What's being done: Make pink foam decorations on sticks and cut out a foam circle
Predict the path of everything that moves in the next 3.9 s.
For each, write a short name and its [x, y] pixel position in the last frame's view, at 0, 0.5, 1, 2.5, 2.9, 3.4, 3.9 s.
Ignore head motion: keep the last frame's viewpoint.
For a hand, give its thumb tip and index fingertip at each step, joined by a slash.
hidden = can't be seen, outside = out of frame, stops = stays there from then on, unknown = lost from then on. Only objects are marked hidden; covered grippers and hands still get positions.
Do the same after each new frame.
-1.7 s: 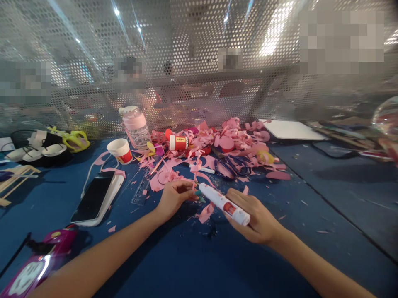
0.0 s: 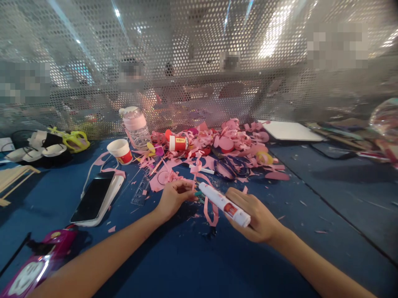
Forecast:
white hot glue gun: [225, 205] [223, 203] [221, 205] [234, 199] stops
stick with pink foam decoration: [195, 177] [197, 176] [198, 176] [186, 168] [186, 168] [185, 168] [183, 174]
looped pink foam strip: [211, 213] [208, 211] [203, 213] [217, 193] [205, 180] [199, 191] [195, 191]
left hand: [198, 192]/[195, 189] [198, 191]/[189, 179] [198, 192]/[189, 179] [192, 185]/[183, 175] [193, 188]/[185, 178] [193, 189]/[190, 184] [194, 188]/[189, 185]
right hand: [229, 212]/[232, 215] [228, 210]/[228, 212] [226, 213]/[227, 215] [224, 166]/[213, 184] [207, 184]/[219, 198] [196, 188]/[197, 202] [193, 191]/[194, 199]

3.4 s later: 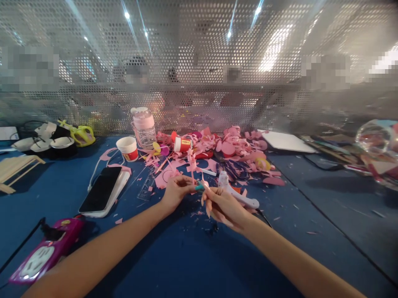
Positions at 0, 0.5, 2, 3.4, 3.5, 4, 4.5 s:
stick with pink foam decoration: [192, 168] [190, 173] [191, 181] [205, 181] [205, 181] [206, 180] [202, 177]
looped pink foam strip: [206, 189] [202, 189] [196, 192] [198, 193] [198, 193] [198, 193] [197, 189]
left hand: [200, 187]/[196, 183] [200, 187]/[195, 184] [198, 189]/[191, 189] [207, 206]/[202, 200] [207, 207]/[203, 200] [208, 205]/[205, 199] [207, 201]/[202, 197]
right hand: [203, 186]/[203, 199] [200, 189]/[201, 196] [196, 189]/[195, 197] [201, 190]/[210, 185] [200, 190]/[209, 186] [202, 188]/[211, 185] [210, 179]/[212, 187]

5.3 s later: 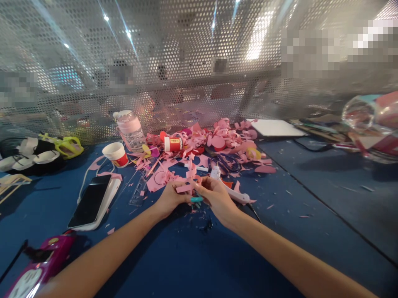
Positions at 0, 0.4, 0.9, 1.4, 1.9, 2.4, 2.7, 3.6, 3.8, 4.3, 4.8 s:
stick with pink foam decoration: [191, 175] [192, 176] [192, 176] [191, 177] [192, 180] [192, 177] [191, 179] [191, 183] [186, 185] [184, 185] [184, 183]
looped pink foam strip: [186, 189] [187, 189] [187, 189] [185, 190] [186, 195] [186, 190] [187, 195] [189, 199] [188, 203] [186, 199] [187, 196]
left hand: [197, 200]/[192, 196] [197, 199]/[191, 198] [198, 200]/[193, 197] [196, 200]/[192, 195] [199, 206]/[190, 204] [197, 200]/[196, 194] [199, 207]/[194, 202] [179, 174]/[187, 165] [187, 180]/[191, 174] [186, 177]/[182, 171] [187, 175]/[185, 169]
right hand: [192, 182]/[198, 184] [194, 178]/[198, 186] [194, 180]/[194, 188] [191, 186]/[198, 182] [187, 194]/[196, 186] [190, 188]/[194, 180] [188, 192]/[196, 187] [187, 193]/[192, 204] [183, 200]/[190, 208] [182, 204]/[184, 206] [183, 200]/[185, 202]

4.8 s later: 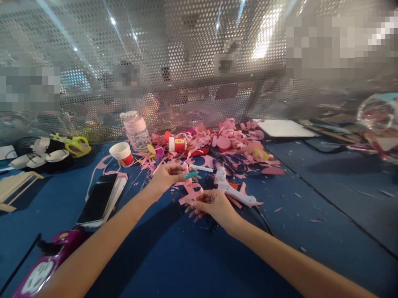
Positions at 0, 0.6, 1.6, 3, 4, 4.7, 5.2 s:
left hand: [192, 175]/[190, 169] [193, 176]/[191, 167] [202, 189]/[200, 183] [199, 190]/[197, 184] [193, 176]/[195, 180] [185, 169]/[192, 168] [192, 175]/[192, 173]

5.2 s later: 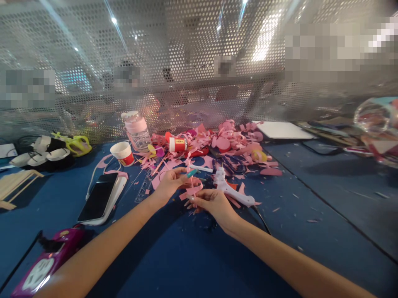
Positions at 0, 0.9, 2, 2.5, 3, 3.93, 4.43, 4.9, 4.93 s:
white hot glue gun: [231, 190] [231, 190] [231, 190] [231, 190] [231, 190] [218, 174] [222, 181] [226, 187] [225, 187]
looped pink foam strip: [192, 191] [197, 186] [196, 184] [194, 184] [191, 188] hidden hidden hidden hidden
left hand: [192, 174]/[192, 172] [201, 191]/[186, 188] [200, 191]/[196, 178] [201, 193]/[200, 179] [192, 181]/[191, 180] [165, 168]/[164, 163] [169, 177]/[169, 174] unknown
right hand: [190, 198]/[190, 200] [190, 199]/[189, 195] [191, 198]/[190, 194] [191, 197]/[194, 194] [195, 197]/[194, 187] [222, 185]/[223, 177] unknown

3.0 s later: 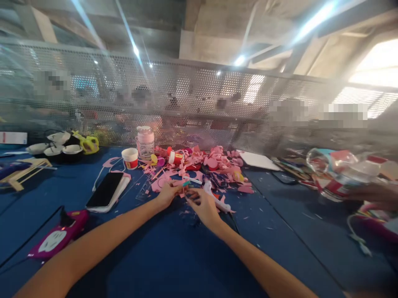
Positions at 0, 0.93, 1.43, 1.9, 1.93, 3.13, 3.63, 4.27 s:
white hot glue gun: [215, 199] [206, 184] [209, 188] [212, 193] [211, 192] [182, 209] [185, 208] [186, 207]
pink foam sheet with drawn circle: [161, 182] [161, 182] [161, 182] [161, 182] [161, 182] [161, 183] [167, 176] [174, 167]
left hand: [186, 185]/[185, 185] [166, 173]/[165, 169] [168, 180]/[168, 178] unknown
right hand: [187, 198]/[187, 190] [208, 192]/[210, 186] unknown

